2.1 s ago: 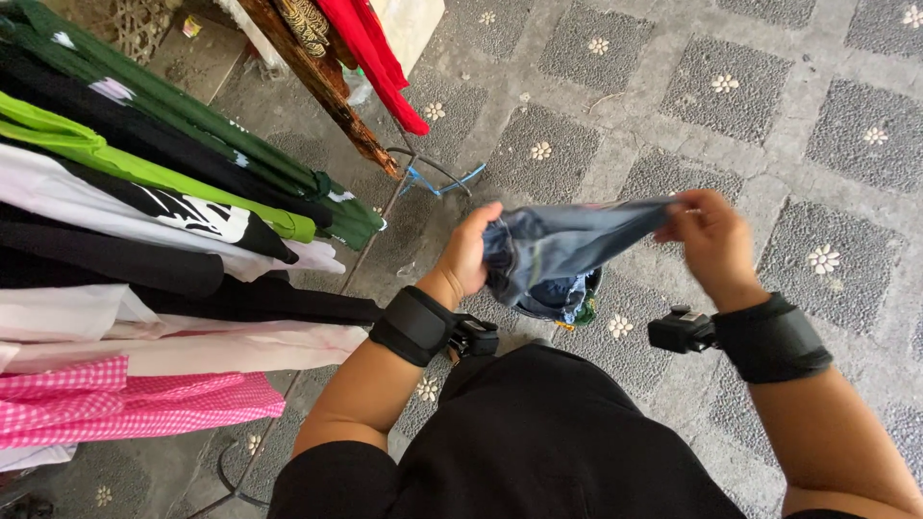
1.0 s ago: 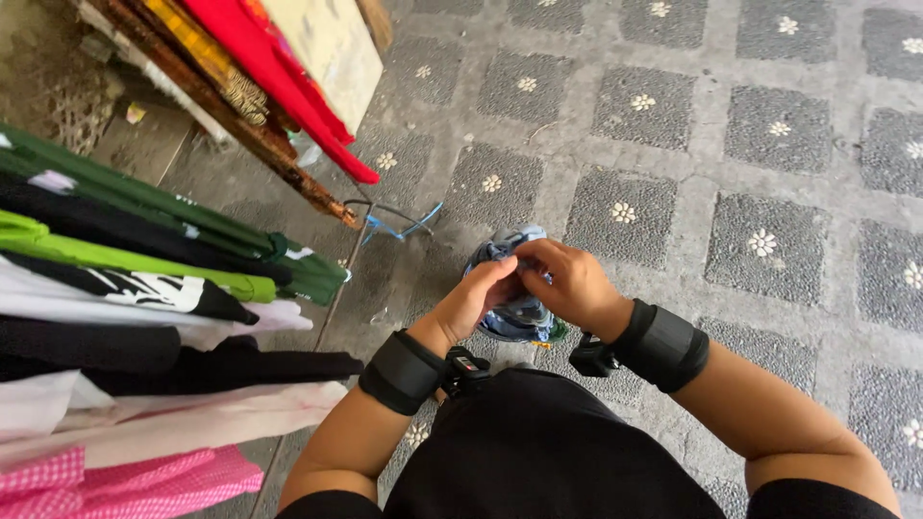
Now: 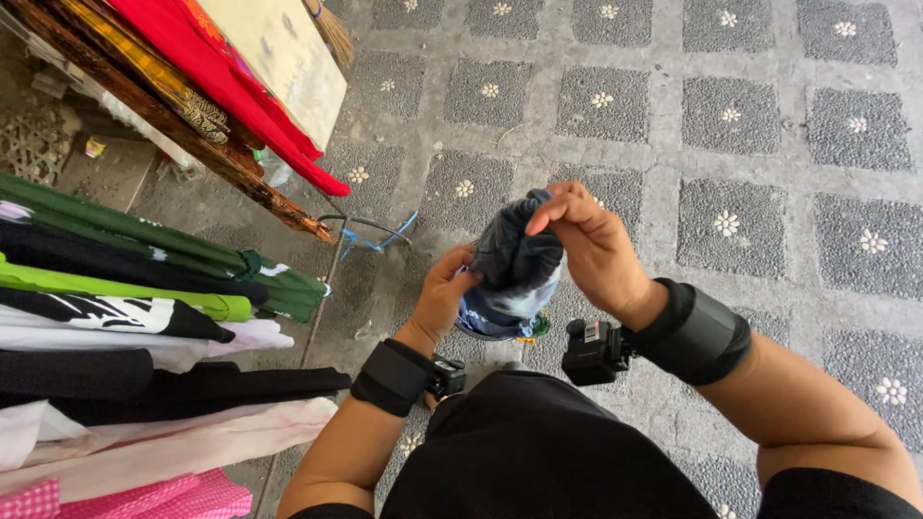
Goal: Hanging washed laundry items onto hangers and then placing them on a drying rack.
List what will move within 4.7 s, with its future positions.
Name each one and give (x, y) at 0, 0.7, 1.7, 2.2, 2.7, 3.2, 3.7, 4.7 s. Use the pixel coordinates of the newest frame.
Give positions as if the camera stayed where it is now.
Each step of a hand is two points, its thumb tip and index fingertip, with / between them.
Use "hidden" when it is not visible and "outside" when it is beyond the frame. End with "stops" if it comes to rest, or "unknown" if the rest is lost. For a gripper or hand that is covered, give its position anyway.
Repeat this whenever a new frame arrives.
small blue denim shorts: (515, 262) (515, 254) (502, 265) (496, 271) (476, 250) (468, 314) (461, 344) (375, 310)
left hand: (483, 279)/(483, 277) (482, 268)/(484, 250) (413, 264)/(427, 236) (409, 276)/(418, 263) (371, 252)/(392, 246) (450, 281)/(463, 288) (437, 301)/(430, 311) (336, 345)/(348, 336)
right hand: (544, 214)/(526, 228) (551, 213)/(542, 214) (591, 244)/(575, 230) (568, 221)/(551, 217) (567, 215)/(561, 222) (462, 310)/(458, 249) (447, 289)/(409, 279) (421, 249)/(417, 264)

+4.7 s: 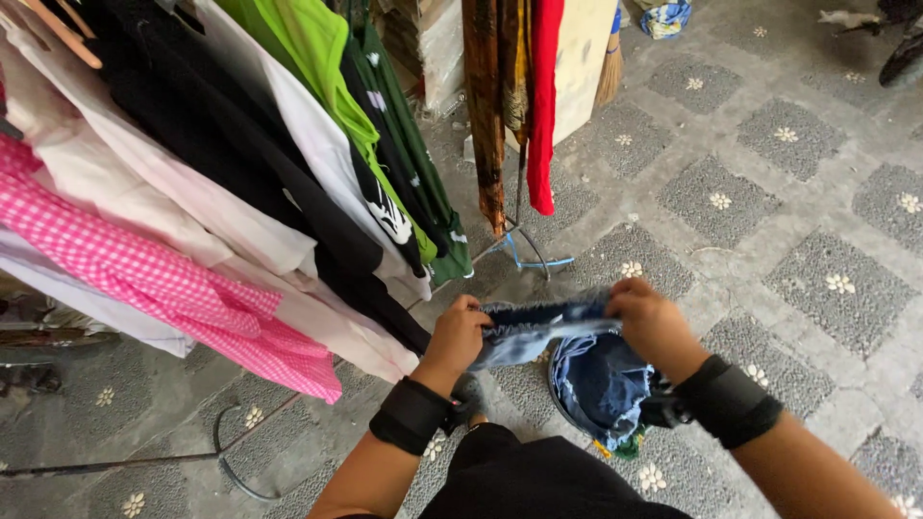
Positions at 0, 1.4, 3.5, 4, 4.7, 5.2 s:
small blue denim shorts: (537, 326) (461, 377) outside outside (193, 511) (211, 475)
blue plastic hanger: hidden hidden hidden hidden outside (170, 419)
left hand: (479, 328)/(492, 327) (419, 413)/(413, 372) outside outside (179, 510)/(174, 481) (185, 438)/(190, 432)
right hand: (622, 308)/(607, 317) (514, 350)/(492, 349) unknown

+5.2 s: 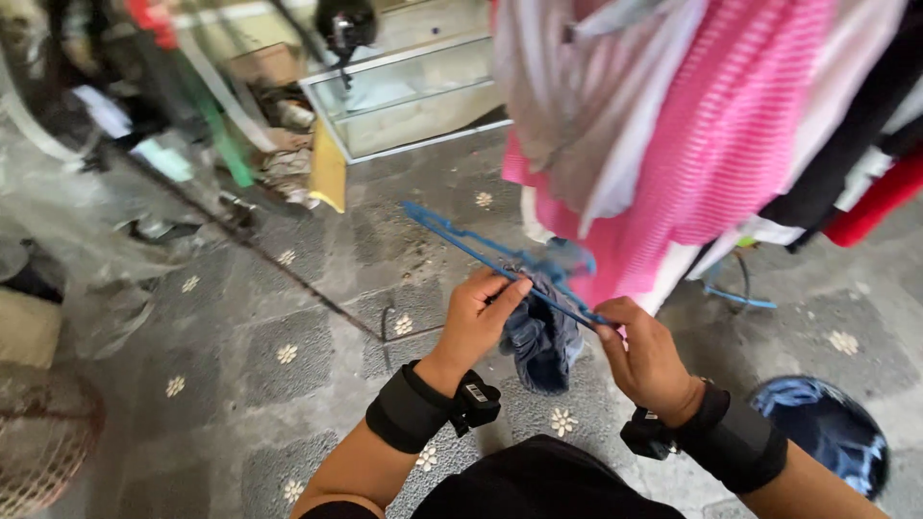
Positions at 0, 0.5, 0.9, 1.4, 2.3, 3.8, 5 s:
small blue denim shorts: (541, 334) (654, 347) (798, 327) (845, 328) (831, 370) (899, 411) outside
blue plastic hanger: (516, 265) (675, 260) (915, 263) (892, 312) (872, 358) (921, 359) (898, 342)
left hand: (529, 289)/(528, 285) (660, 279)/(659, 283) (837, 276)/(787, 237) (856, 272)/(843, 221) (774, 314)/(798, 304) (917, 391)/outside (918, 351)/(898, 339)
right hand: (598, 326)/(601, 314) (716, 302)/(719, 268) outside (904, 362)/(896, 345) (897, 378)/(893, 364) (922, 376)/outside outside

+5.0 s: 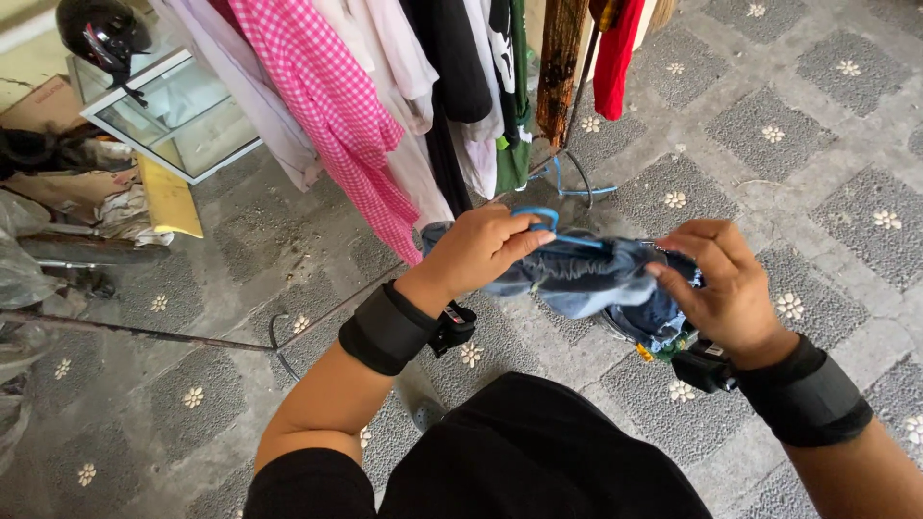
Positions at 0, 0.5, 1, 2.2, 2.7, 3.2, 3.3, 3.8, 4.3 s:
small blue denim shorts: (577, 274) (563, 300) (483, 291) (98, 16) outside (117, 9) (117, 9) (117, 9) hidden
blue plastic hanger: (548, 234) (541, 247) (453, 218) hidden hidden hidden hidden hidden hidden
left hand: (544, 240)/(543, 232) (537, 254)/(537, 245) (451, 220)/(445, 210) (166, 126)/(92, 46) (188, 129)/(140, 46) (208, 170)/(151, 93) (227, 184)/(157, 115) (400, 246)/(398, 200) (560, 255)/(567, 221)
right hand: (649, 269)/(665, 243) (612, 313)/(606, 260) (525, 274)/(516, 250) outside unknown

